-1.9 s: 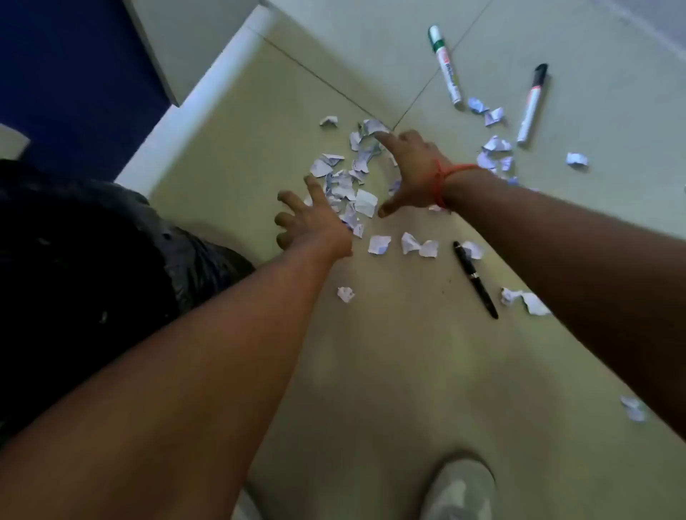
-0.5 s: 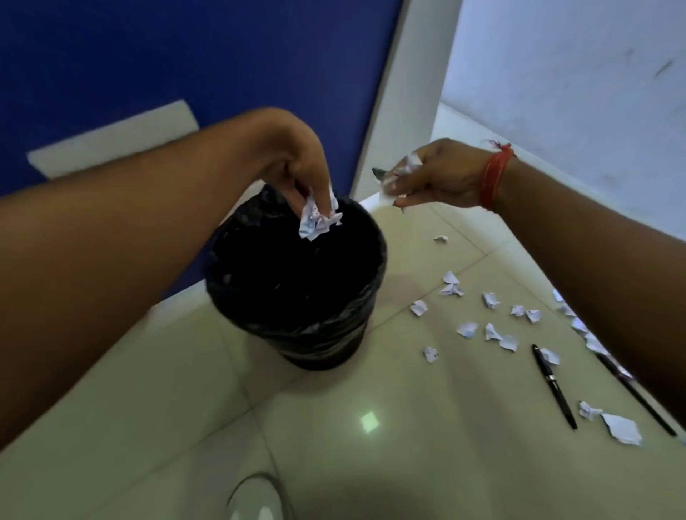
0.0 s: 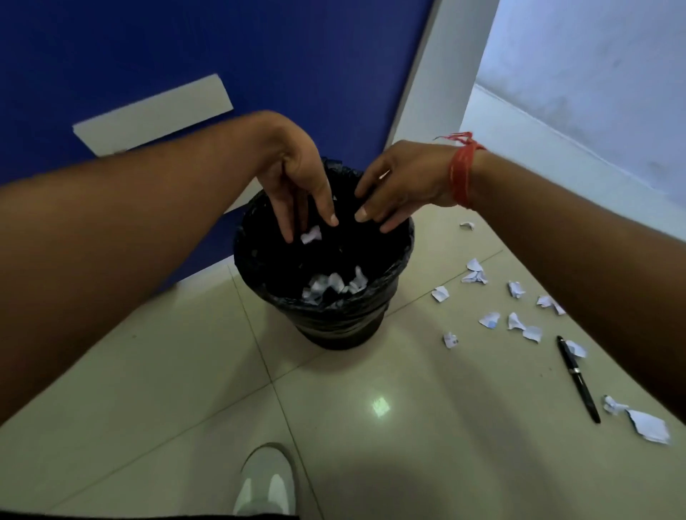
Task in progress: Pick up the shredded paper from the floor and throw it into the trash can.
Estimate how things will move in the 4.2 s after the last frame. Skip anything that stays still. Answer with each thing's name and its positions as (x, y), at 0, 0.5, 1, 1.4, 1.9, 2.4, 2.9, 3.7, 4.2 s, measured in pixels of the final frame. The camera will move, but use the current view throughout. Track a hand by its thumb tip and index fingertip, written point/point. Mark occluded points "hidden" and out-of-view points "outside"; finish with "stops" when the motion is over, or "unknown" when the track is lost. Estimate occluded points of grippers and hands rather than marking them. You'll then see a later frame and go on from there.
handful of paper scraps: (521, 317) (521, 317) (505, 284) (481, 269) (480, 263) (463, 228) (476, 188) hidden hidden
left hand: (327, 233)/(324, 231) (504, 293)/(493, 265) (466, 336)/(470, 284) (471, 322)/(470, 280) (489, 381)/(496, 364) (496, 309)/(499, 316) (514, 243)/(516, 232) (378, 184)/(361, 179) (448, 343)/(468, 280)
right hand: (364, 222)/(357, 206) (534, 300)/(542, 273) (500, 317)/(505, 272) (484, 294)/(478, 254) (483, 269)/(477, 265) (468, 235)/(464, 231) (471, 194)/(470, 194) (397, 161)/(395, 161) (489, 289)/(486, 262)

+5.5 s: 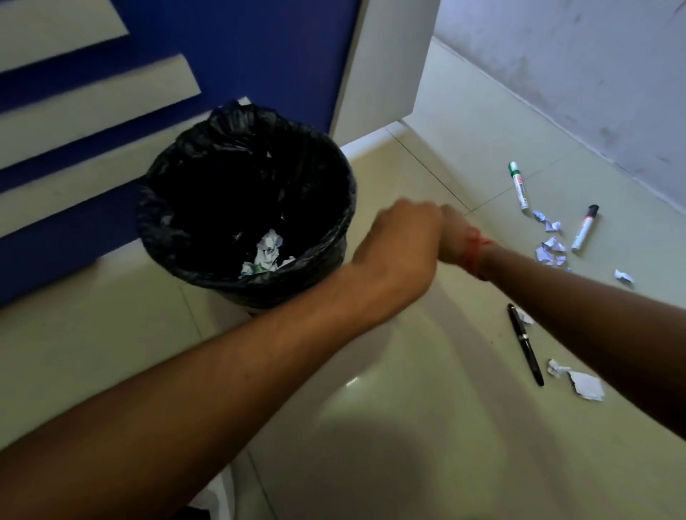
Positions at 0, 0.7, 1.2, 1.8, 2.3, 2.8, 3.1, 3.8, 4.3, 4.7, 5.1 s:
handful of paper scraps: (551, 252) (551, 252) (551, 252) (550, 270) (532, 242) (343, 137) (269, 177) hidden hidden hidden hidden
handful of paper scraps: (568, 288) (568, 288) (568, 288) (555, 280) (559, 262) (370, 94) (278, 241) hidden hidden hidden hidden
left hand: (420, 235)/(429, 232) (272, 157)/(260, 151) (543, 289)/(538, 246) (552, 265)/(552, 266) (527, 248)/(529, 245) (349, 135)/(350, 133) (283, 194)/(269, 191) (542, 237)/(550, 209) (542, 240)/(549, 238) (531, 237)/(535, 240) (524, 295)/(519, 295)
right hand: (427, 243)/(426, 246) (334, 120)/(330, 93) (607, 316)/(624, 295) (558, 274)/(555, 272) (553, 263)/(558, 259) (369, 102)/(369, 96) (273, 166)/(278, 143) (620, 277)/(625, 266) (629, 304)/(615, 298) (560, 300)/(570, 311) (536, 294)/(529, 290)

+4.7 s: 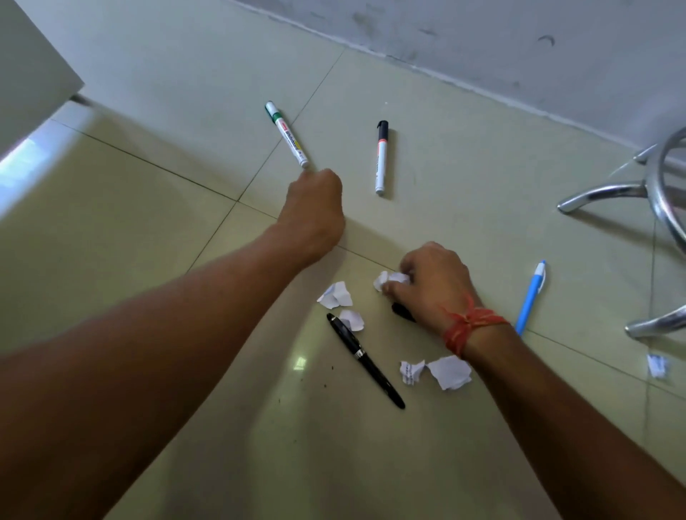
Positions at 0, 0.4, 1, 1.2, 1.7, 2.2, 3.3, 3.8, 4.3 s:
handful of paper scraps: (445, 372) (445, 372) (446, 371) (438, 365) (426, 372) (365, 329) hidden hidden hidden
left hand: (318, 208)/(329, 206) (338, 299)/(330, 305) (358, 303)/(341, 309) (370, 309)/(350, 319) (346, 314)/(357, 312) (310, 262)/(310, 255) unknown
right hand: (385, 277)/(404, 282) (353, 286)/(349, 280) (468, 383)/(459, 371) (439, 375)/(445, 362) (441, 373)/(433, 369) (356, 341)/(358, 335) outside outside/(592, 489) outside/(685, 403)

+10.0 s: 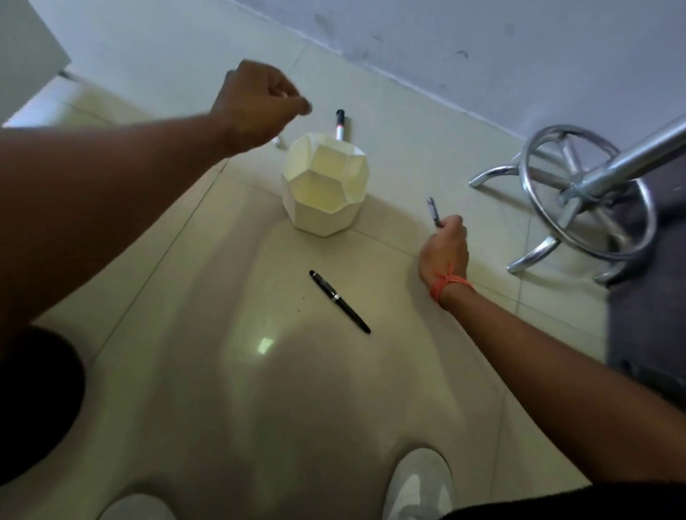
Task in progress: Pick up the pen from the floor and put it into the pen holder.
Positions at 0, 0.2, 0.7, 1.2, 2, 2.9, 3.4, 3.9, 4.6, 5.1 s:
green-capped white marker: (277, 139) (277, 139) (277, 139) (277, 139) (277, 139) (258, 101) (249, 87) (299, 161) (303, 180) (303, 180)
black-capped white marker: (340, 127) (340, 127) (340, 127) (340, 127) (340, 127) (349, 132) (387, 65) (356, 117) (361, 130) (361, 130)
thick black pen with silver band: (340, 301) (340, 301) (340, 301) (340, 301) (340, 301) (340, 301) (340, 301) (340, 301) (336, 295) (373, 128)
slim black pen: (436, 243) (462, 235) (367, 94) (384, 108) (365, 172) (362, 166) stops
blue pen: (453, 237) (455, 237) (349, 99) (306, 87) (290, 151) (303, 143) stops

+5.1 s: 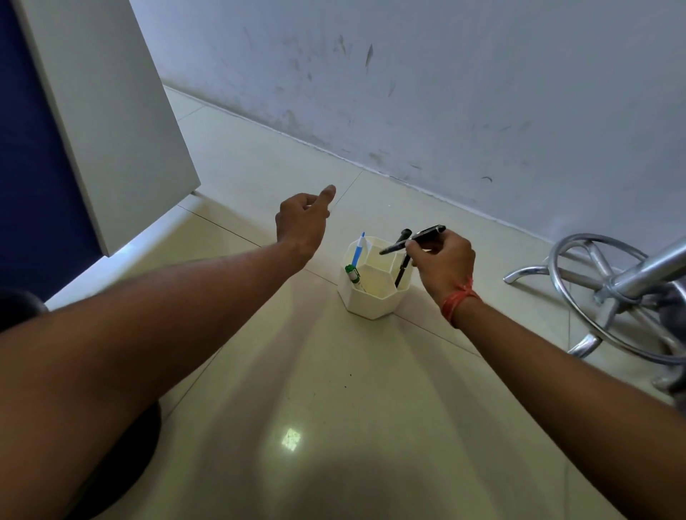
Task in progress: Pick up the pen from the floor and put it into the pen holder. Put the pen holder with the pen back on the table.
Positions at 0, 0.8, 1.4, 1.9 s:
cream faceted pen holder: (375, 278) (372, 272) outside hidden
green-capped white marker: (354, 276) (354, 276) outside hidden
black-capped white marker: (403, 237) (403, 237) outside hidden
thick black pen with silver band: (413, 239) (380, 249) outside hidden
slim black pen: (402, 270) (402, 270) outside hidden
blue pen: (358, 250) (358, 250) outside hidden
left hand: (330, 185)/(329, 206) (323, 201)/(324, 219) outside unknown
right hand: (410, 241)/(413, 238) (364, 296)/(378, 262) outside unknown

